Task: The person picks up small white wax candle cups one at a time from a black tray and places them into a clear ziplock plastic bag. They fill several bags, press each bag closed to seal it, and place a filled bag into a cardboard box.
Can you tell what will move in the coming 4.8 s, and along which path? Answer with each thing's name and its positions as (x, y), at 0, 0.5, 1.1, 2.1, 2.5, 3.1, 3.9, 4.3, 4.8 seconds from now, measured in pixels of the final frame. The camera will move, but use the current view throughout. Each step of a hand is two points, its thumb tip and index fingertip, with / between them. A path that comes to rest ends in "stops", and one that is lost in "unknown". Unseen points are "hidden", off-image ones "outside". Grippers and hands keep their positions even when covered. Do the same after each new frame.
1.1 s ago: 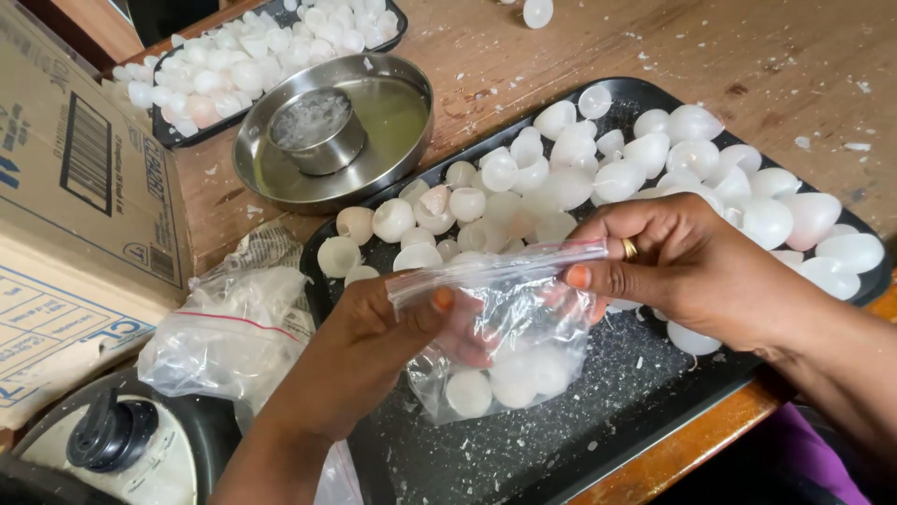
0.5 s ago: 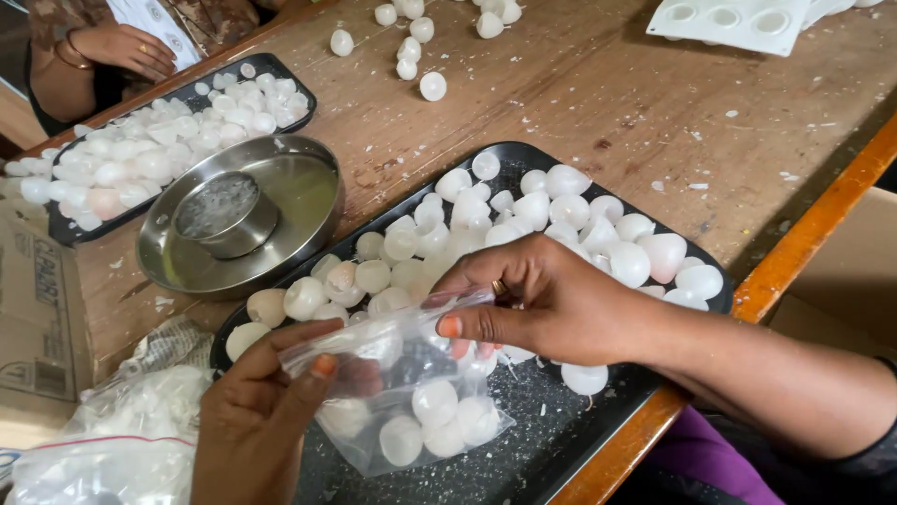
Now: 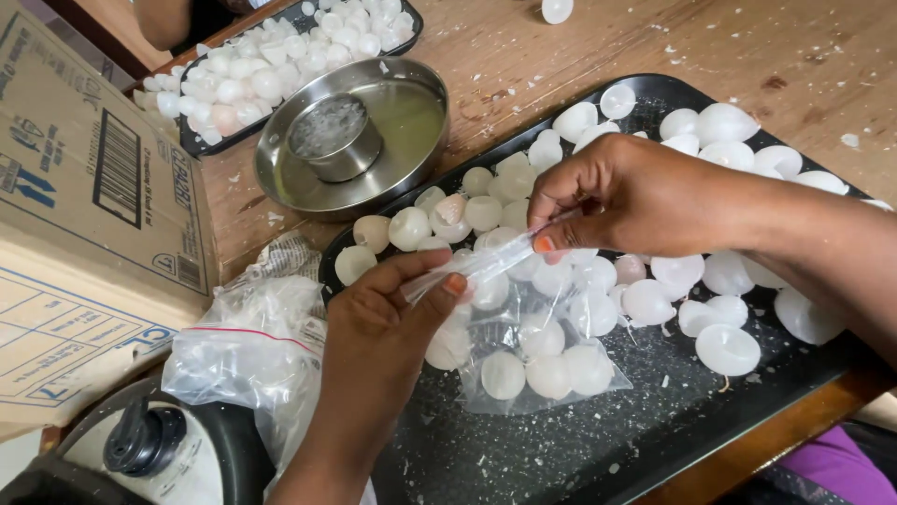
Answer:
small clear ziplock bag of wax cups: (521, 325) (524, 325) (524, 332) (530, 330) (531, 330) (528, 332) (532, 337) (532, 342) (524, 318)
left hand: (451, 282)/(451, 260) (472, 295)/(471, 287) (483, 305)/(470, 296) (496, 300)/(482, 298) (495, 300)/(481, 297) (483, 297)/(469, 296) (492, 308)/(479, 296) (490, 308)/(481, 299) (463, 282)/(445, 285)
right hand: (544, 249)/(526, 242) (523, 271)/(512, 255) (527, 287)/(512, 276) (521, 297)/(520, 283) (519, 298)/(519, 283) (520, 300)/(514, 280) (511, 304)/(510, 291) (508, 314)/(510, 298) (533, 253)/(531, 244)

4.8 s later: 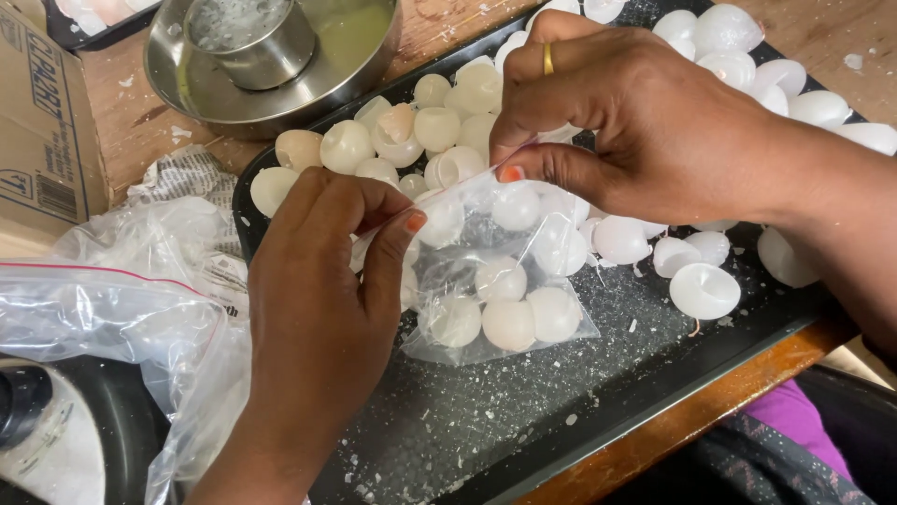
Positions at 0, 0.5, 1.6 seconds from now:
small clear ziplock bag of wax cups: (491, 264) (490, 258) (463, 231)
left hand: (416, 215)/(391, 217) (416, 216)/(391, 218) (323, 181)/(287, 142)
right hand: (509, 182)/(507, 170) (506, 187)/(506, 173) (513, 154)/(518, 142)

